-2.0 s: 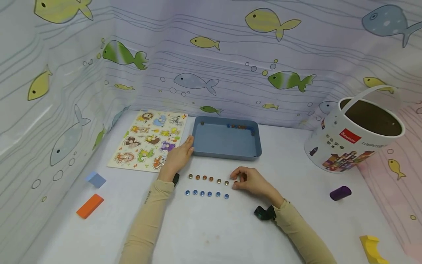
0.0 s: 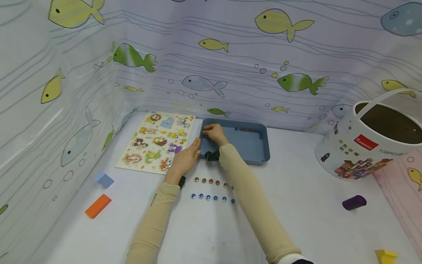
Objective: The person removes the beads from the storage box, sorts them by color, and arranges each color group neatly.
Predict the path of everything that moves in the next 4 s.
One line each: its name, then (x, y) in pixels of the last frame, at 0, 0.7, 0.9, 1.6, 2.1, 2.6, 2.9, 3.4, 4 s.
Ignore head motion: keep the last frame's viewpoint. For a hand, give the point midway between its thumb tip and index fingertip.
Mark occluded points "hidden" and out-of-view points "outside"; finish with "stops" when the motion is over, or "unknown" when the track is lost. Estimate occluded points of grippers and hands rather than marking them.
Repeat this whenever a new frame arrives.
amber glass bead: hidden hidden hidden hidden (248, 175) (250, 189) stops
right hand: (200, 130) (199, 153) (199, 154) (225, 152) (245, 176) (243, 191) (251, 169) (249, 123) (236, 121)

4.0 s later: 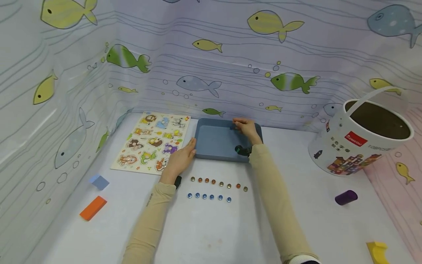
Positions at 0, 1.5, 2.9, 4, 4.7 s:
blue glass bead: hidden hidden (244, 174) (237, 201) (237, 201)
right hand: (231, 121) (235, 124) (240, 176) (239, 179) (239, 127)

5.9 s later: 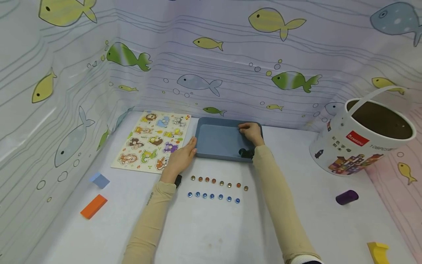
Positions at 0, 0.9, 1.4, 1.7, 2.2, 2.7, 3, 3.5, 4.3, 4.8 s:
amber glass bead: hidden (257, 144) (253, 178) (252, 185) stops
right hand: (236, 128) (254, 143) (250, 178) (248, 186) (249, 182) (245, 152) (226, 149) (240, 146) (238, 146) (243, 134)

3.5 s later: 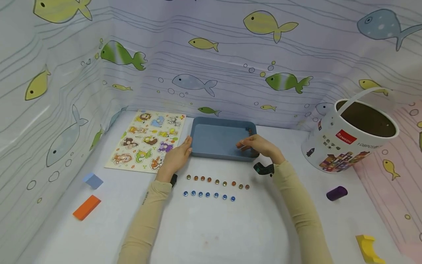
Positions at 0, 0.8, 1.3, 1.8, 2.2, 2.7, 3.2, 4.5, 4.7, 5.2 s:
amber glass bead: hidden hidden hidden hidden hidden hidden (256, 129) (255, 186) stops
right hand: (235, 145) (233, 145) (238, 133) (241, 127) (239, 127) (235, 129) (252, 127) (251, 186) (256, 171) (239, 137)

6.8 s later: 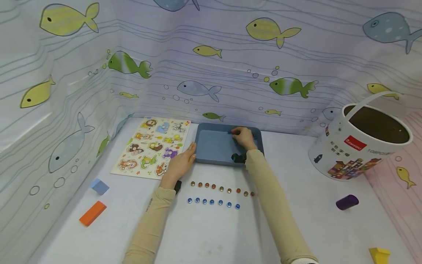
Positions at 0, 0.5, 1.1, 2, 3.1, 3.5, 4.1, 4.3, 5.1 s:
amber glass bead: hidden hidden (264, 140) (269, 189) (266, 194) stops
right hand: (229, 134) (235, 130) (261, 138) (266, 189) (259, 145) (246, 125) (238, 128) (236, 131) (242, 129)

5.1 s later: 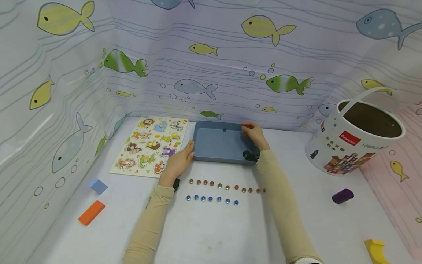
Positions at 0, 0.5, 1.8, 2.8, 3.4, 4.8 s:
amber glass bead: (243, 126) (265, 129) (269, 189) (268, 190) (268, 191) hidden
right hand: (239, 126) (261, 128) (266, 190) (264, 189) (242, 138) (219, 130)

